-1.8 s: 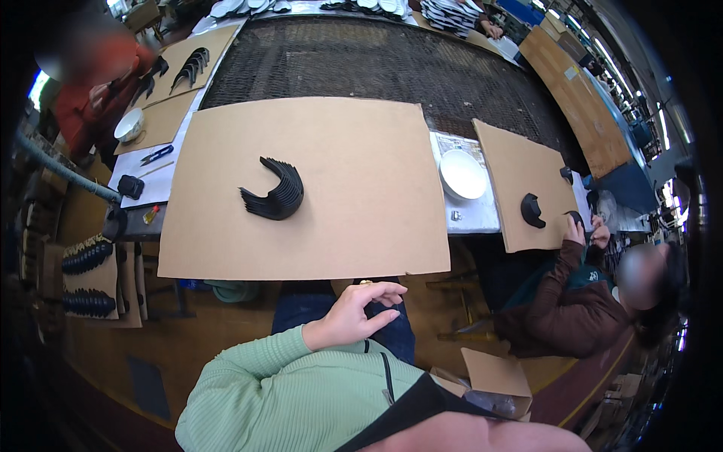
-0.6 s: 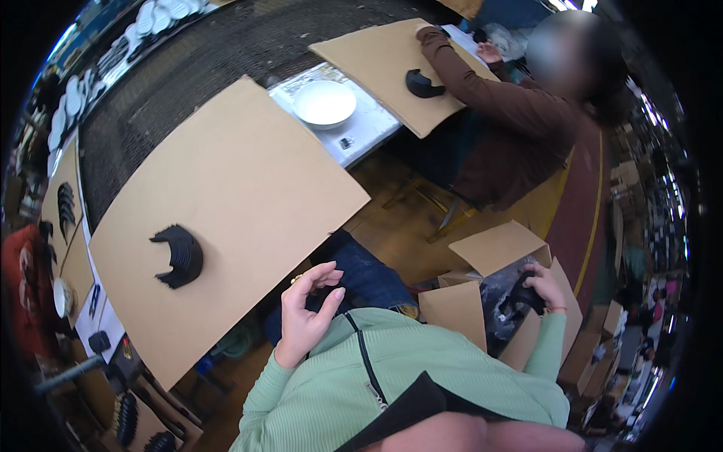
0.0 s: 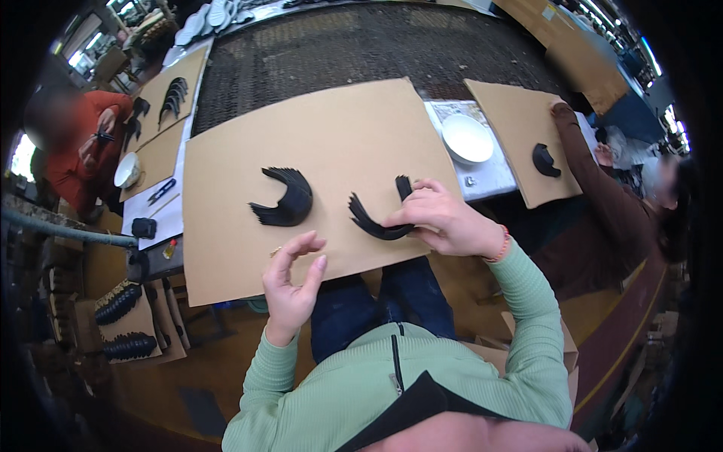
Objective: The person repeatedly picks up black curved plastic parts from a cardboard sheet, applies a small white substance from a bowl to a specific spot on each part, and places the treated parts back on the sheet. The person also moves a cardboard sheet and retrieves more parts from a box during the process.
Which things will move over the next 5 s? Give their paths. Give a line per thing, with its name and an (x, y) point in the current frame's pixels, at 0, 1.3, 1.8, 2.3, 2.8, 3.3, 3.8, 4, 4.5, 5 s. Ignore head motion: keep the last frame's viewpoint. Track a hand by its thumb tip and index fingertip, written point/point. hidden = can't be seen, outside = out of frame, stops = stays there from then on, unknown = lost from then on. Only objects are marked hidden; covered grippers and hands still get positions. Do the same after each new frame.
stack of black curved plastic parts: (293, 200) (349, 208) (360, 207) stops
small stack of black curved plastic parts: (381, 225) (372, 207) hidden hidden hidden hidden hidden hidden hidden hidden
black curved plastic part: hidden hidden hidden (323, 214) (270, 217) (326, 235) (338, 240) (344, 240) (410, 258) (405, 281)
binder clip with white pad: (470, 181) (470, 181) (470, 181) (483, 183) (491, 165) (464, 140) (462, 143) (466, 136) (458, 207) (418, 279)
left hand: (323, 259)/(313, 234) (361, 223)/(350, 186) (340, 207)/(333, 189) (318, 207)/(325, 202) (271, 228)/(247, 198) (328, 254)/(318, 216) (345, 261)/(335, 222) (355, 263)/(343, 218) (411, 285)/(397, 213) (408, 302)/(391, 226)
right hand: (421, 234)/(395, 229) (383, 221)/(382, 184) (477, 185)/(481, 188) (485, 184)/(486, 188) (493, 171)/(495, 171) (468, 147)/(468, 146) (466, 148)/(466, 147) (471, 140)/(471, 138) (471, 219)/(475, 208) (432, 300)/(433, 287)

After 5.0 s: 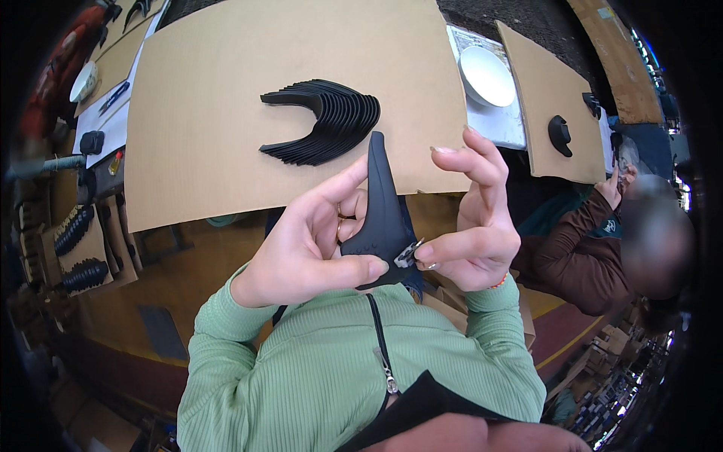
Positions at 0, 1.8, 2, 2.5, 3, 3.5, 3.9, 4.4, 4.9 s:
black curved plastic part: (382, 235) (377, 234) (378, 236) (379, 242) (384, 258) (387, 273) (387, 277) (370, 208) (369, 209)
binder clip with white pad: (408, 255) (399, 243) (400, 239) (402, 226) (405, 212) (411, 195) (418, 173) (446, 220) (409, 202)
left hand: (380, 267)/(376, 153) (382, 272)/(367, 145) (384, 271)/(367, 144) (385, 281)/(368, 151) (380, 305)/(380, 169) (384, 311)/(389, 178) (377, 316)/(390, 187) (353, 236)/(371, 193) (372, 243)/(390, 212)
right hand: (414, 269)/(420, 255) (408, 250)/(417, 246) (408, 249)/(418, 243) (410, 237)/(420, 232) (411, 225)/(424, 215) (417, 209)/(430, 201) (427, 186)/(439, 182) (440, 228)/(456, 214) (418, 212)/(427, 195)

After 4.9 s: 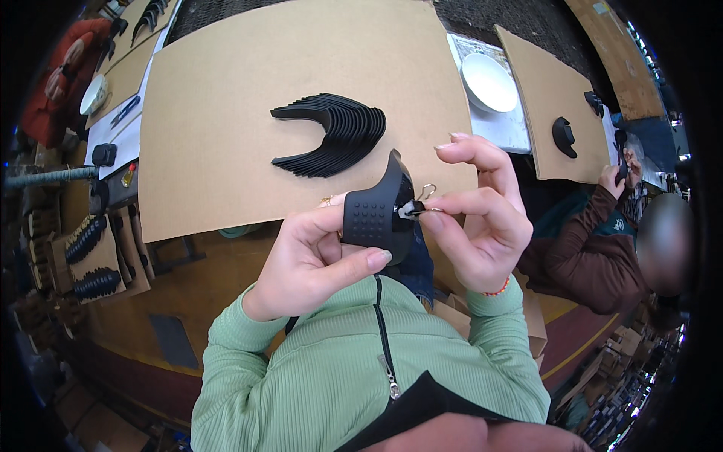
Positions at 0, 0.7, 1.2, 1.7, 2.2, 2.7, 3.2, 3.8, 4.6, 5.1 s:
black curved plastic part: (377, 217) (373, 208) (371, 208) (371, 203) (375, 200) (374, 195) (365, 183) (355, 173) (363, 179) (357, 175)
binder clip with white pad: (412, 208) (403, 205) (401, 211) (399, 216) (404, 221) (408, 229) (406, 240) (402, 253) (404, 216) (400, 232)
left hand: (380, 249)/(397, 219) (375, 248)/(395, 222) (371, 244)/(391, 230) (371, 235)/(391, 231) (374, 229)/(394, 230) (374, 223)/(395, 223) (368, 215)/(389, 211) (364, 210)/(383, 197) (371, 213)/(386, 206) (365, 210)/(385, 203)
right hand: (424, 218)/(432, 202) (418, 216)/(424, 199) (416, 222)/(423, 202) (414, 229)/(421, 206) (420, 232)/(426, 213) (426, 238)/(430, 224) (425, 246)/(428, 234) (419, 261)/(424, 249) (422, 229)/(426, 211) (420, 241)/(421, 226)

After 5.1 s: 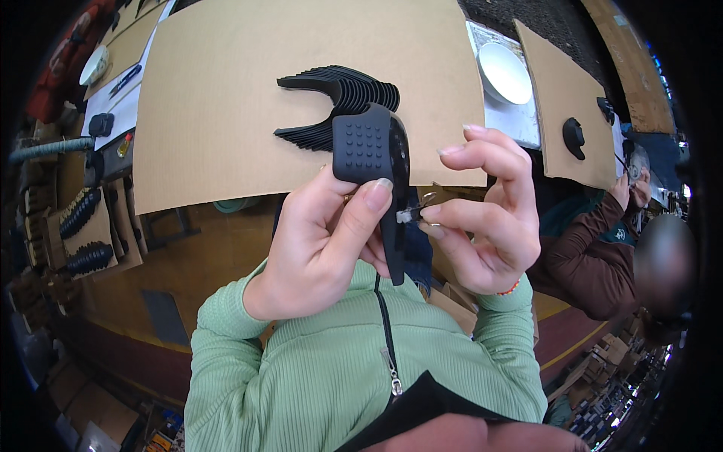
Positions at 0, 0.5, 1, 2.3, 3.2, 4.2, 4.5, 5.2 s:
black curved plastic part: (369, 149) (366, 145) (363, 141) (379, 148) (346, 140) (364, 4) (386, 1) (427, 6)
binder clip with white pad: (410, 215) (407, 229) (404, 240) (427, 157) (456, 153) (493, 134) (498, 136) (508, 142)
left hand: (376, 188)/(396, 183) (376, 185)/(393, 173) (373, 178)/(390, 168) (355, 175)/(387, 173) (306, 185)/(352, 164) (348, 22)/(340, 2) (378, 17)/outside (412, 24)/outside
right hand: (429, 226)/(434, 210) (427, 241)/(431, 226) (430, 254)/(426, 239) (435, 171)/(450, 156) (458, 165)/(477, 155) (499, 144)/(507, 137) (502, 145)/(510, 140) (513, 151)/(520, 146)

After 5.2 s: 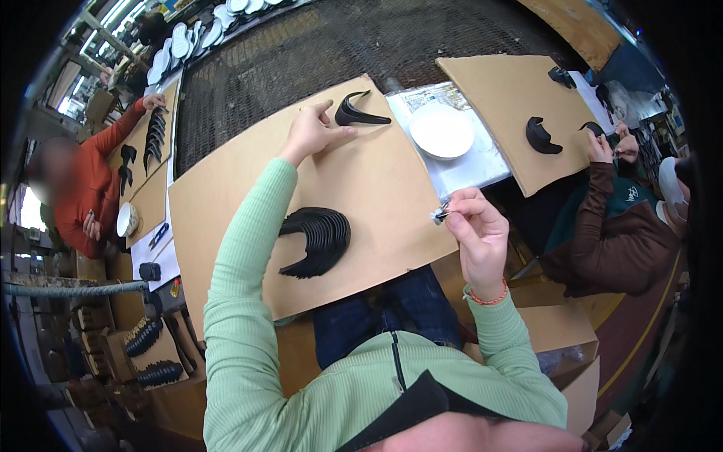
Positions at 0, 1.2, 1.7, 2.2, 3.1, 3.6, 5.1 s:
binder clip with white pad: (439, 214) (420, 238) (446, 229) (488, 216) (468, 197) (443, 131) (462, 120)
black curved plastic part: hidden (357, 212) (373, 200) (382, 175) (349, 229) hidden hidden
black curved plastic part: hidden hidden hidden hidden hidden (298, 228) (278, 239)
left hand: (350, 132)/(333, 108) (358, 226)/(351, 200) (372, 195)/(373, 180) (371, 158)/(378, 147) (342, 227)/(355, 219) (307, 240)/(299, 220) (279, 242)/(271, 239)
right hand: (448, 218)/(451, 211) (429, 236)/(428, 232) (457, 227)/(454, 221) (499, 214)/(496, 211) (481, 193)/(477, 187) (446, 131)/(448, 128) (471, 122)/(471, 118)

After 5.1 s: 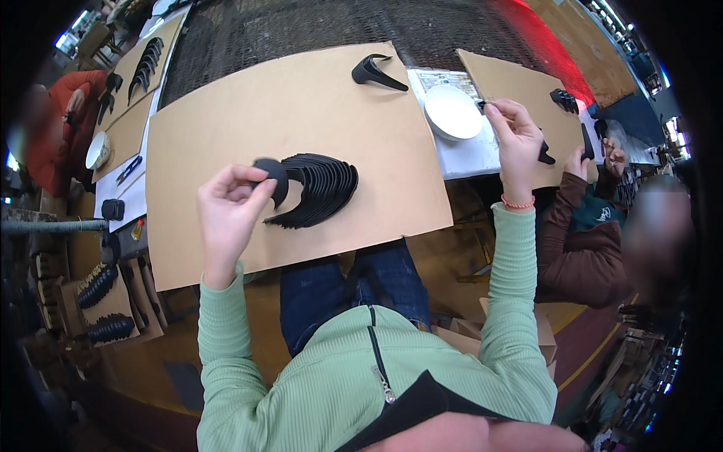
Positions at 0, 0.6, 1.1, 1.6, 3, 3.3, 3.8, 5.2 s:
binder clip with white pad: (481, 105) (419, 254) (379, 297) (377, 296) (375, 289) (374, 284) (374, 273) (378, 232)
black curved plastic part: (272, 179) (361, 267) (354, 282) (352, 281) (352, 282) (352, 282) (354, 286) (363, 308)
left hand: (272, 182)/(264, 178) (358, 298)/(365, 224) (353, 306)/(350, 211) (354, 304)/(349, 207) (360, 311)/(346, 207) (359, 315)/(343, 207) (358, 322)/(344, 212) (360, 338)/(361, 227)
right hand: (490, 109)/(490, 106) (425, 263)/(430, 246) (391, 304)/(387, 295) (389, 303)/(385, 295) (387, 297)/(387, 290) (386, 292)/(388, 283) (387, 281)/(390, 273) (386, 244)/(391, 237)

